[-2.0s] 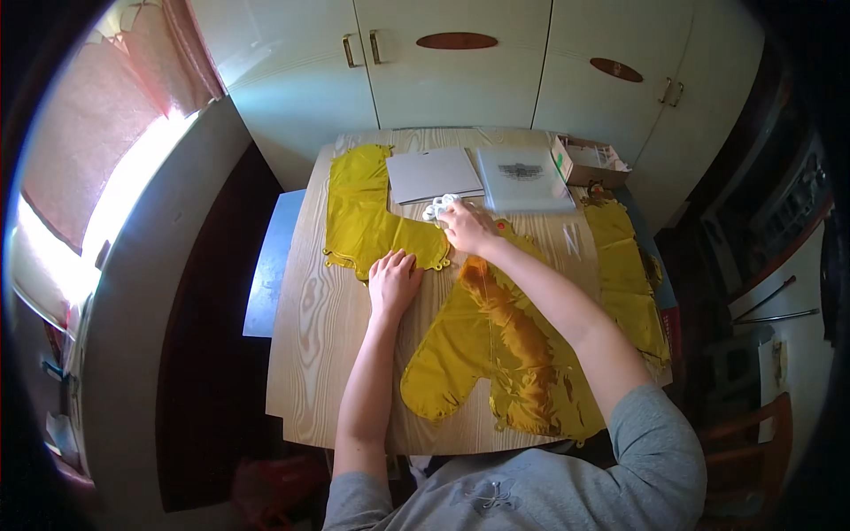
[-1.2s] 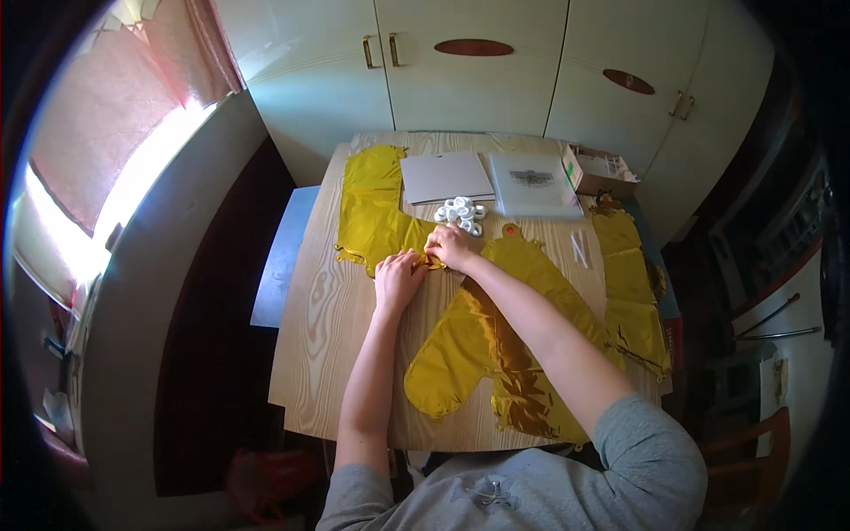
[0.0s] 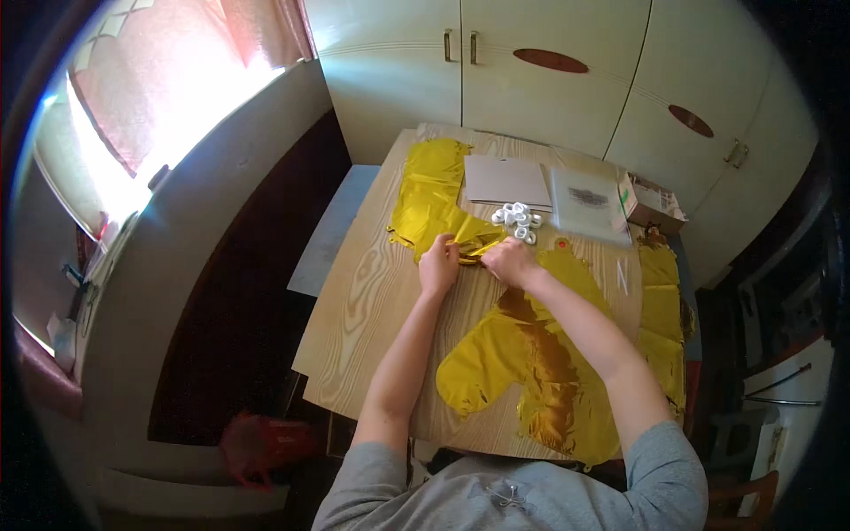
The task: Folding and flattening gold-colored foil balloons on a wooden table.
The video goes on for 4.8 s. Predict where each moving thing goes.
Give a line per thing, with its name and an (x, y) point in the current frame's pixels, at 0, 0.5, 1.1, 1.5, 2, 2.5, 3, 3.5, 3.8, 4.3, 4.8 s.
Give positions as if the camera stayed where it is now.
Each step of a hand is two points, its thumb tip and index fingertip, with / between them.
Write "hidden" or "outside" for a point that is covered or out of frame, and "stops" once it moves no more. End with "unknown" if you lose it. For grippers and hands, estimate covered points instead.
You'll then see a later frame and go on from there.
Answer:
gold L-shaped foil balloon: (428, 212) (429, 216) (432, 214) (438, 210) (427, 187) (418, 151) (407, 128) (419, 127) (416, 129) (371, 71) (247, 47)
left hand: (455, 244)/(450, 237) (458, 253)/(452, 245) (452, 246)/(450, 243) (452, 246)/(449, 241) (406, 138)/(403, 130) (392, 95)/(392, 85) (379, 42)/(377, 41) (399, 64)/(393, 63) (394, 90)/(391, 81) (316, 22)/(312, 9) outside
right hand: (484, 264)/(491, 262) (477, 246)/(484, 245) (479, 268)/(481, 261) (473, 267)/(478, 254) (467, 266)/(471, 245) (466, 265)/(469, 245) (466, 267)/(470, 245) (412, 231)/(413, 209) (409, 223)/(416, 192) unknown

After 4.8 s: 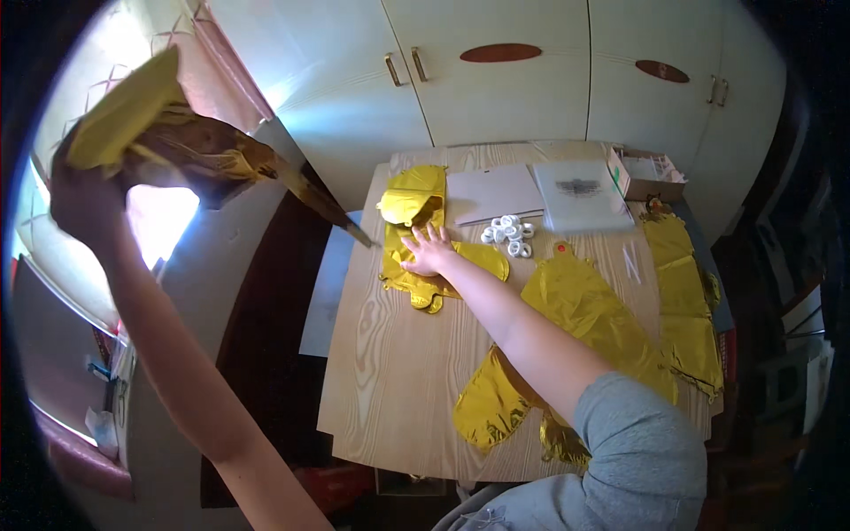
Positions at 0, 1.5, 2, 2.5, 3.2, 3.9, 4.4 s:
gold L-shaped foil balloon: (193, 143) (590, 407) (596, 378) (591, 388) (586, 385) stops
left hand: (96, 133)/(87, 127) (625, 475)/(629, 465) (629, 477)/(632, 471) (592, 381)/(595, 350) (564, 356)/(562, 319) (551, 348)/(560, 318) (546, 348)/(561, 318)
right hand: (402, 264)/(404, 235) (621, 300)/(575, 304) (588, 303)/(574, 271) (588, 317)/(579, 300) (606, 333)/(603, 308) (608, 337)/(606, 321) (608, 337)/(605, 322)

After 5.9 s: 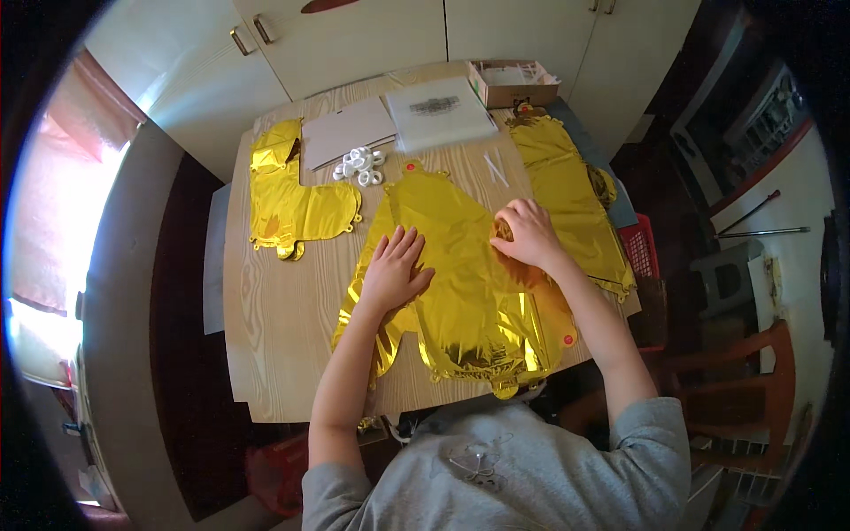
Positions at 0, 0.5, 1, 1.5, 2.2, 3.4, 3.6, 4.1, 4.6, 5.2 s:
gold L-shaped foil balloon: (462, 299) (463, 297) (464, 295) (464, 295) (462, 298) (469, 308) (466, 309) (470, 312) (471, 315) (468, 319)
right hand: (494, 240)/(501, 222) (491, 240)/(503, 227) (499, 227)/(506, 223) (493, 222)/(502, 212) (486, 259)/(479, 248) (480, 286)/(464, 230) (481, 287)/(464, 227) (492, 290)/(489, 256) (518, 314)/(517, 288) (561, 327)/(564, 291)

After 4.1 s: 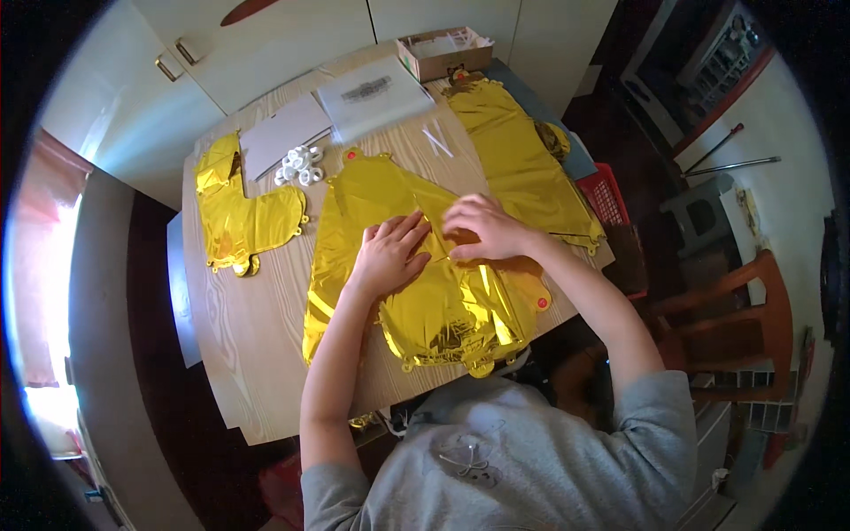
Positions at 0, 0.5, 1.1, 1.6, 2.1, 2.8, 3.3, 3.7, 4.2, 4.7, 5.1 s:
right hand: (453, 266)/(445, 231) (485, 286)/(479, 259) (534, 291)/(530, 254) (510, 306)/(511, 269) (451, 363)/(440, 338) (460, 360)/(440, 342) (528, 285)/(546, 261) (532, 285)/(541, 276) (527, 296)/(529, 266) (500, 339)/(488, 318) (431, 363)/(430, 358)

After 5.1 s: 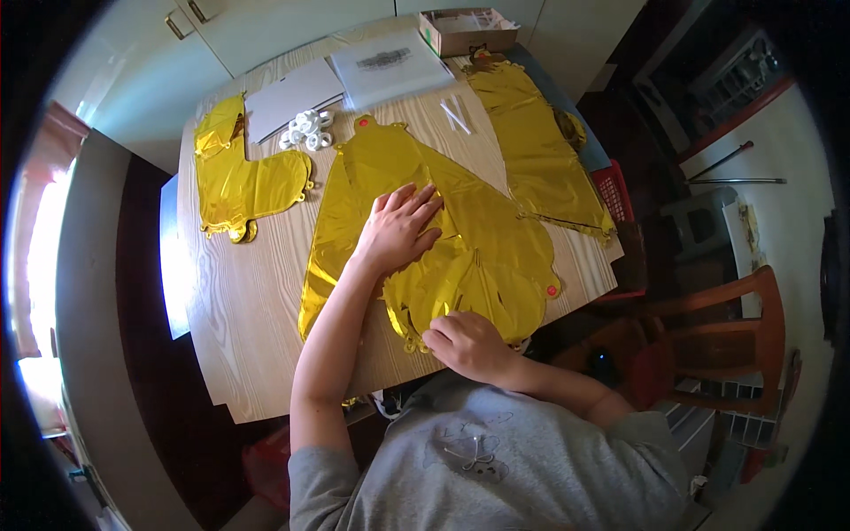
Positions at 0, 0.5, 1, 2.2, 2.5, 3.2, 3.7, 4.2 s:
left hand: (435, 231)/(437, 197) (439, 232)/(437, 197) (446, 266)/(438, 197) unknown
right hand: (434, 345)/(434, 340) (425, 356)/(423, 349) (426, 366)/(421, 350) (428, 374)/(421, 354) (472, 295)/(471, 283) (481, 318)/(469, 259) (494, 339)/(474, 259) (513, 296)/(522, 273)

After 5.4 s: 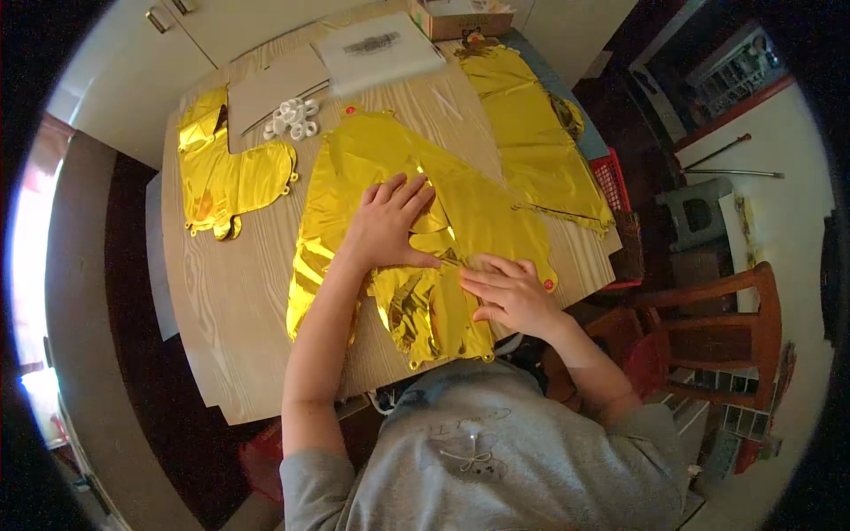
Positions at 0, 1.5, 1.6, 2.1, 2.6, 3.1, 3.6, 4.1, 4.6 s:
right hand: (477, 320)/(466, 285) (473, 324)/(448, 270) (474, 324)/(448, 269) (473, 321)/(457, 268) (482, 334)/(464, 283) (490, 345)/(464, 282) (473, 318)/(466, 278) (475, 289)/(468, 236) (481, 279)/(473, 242)

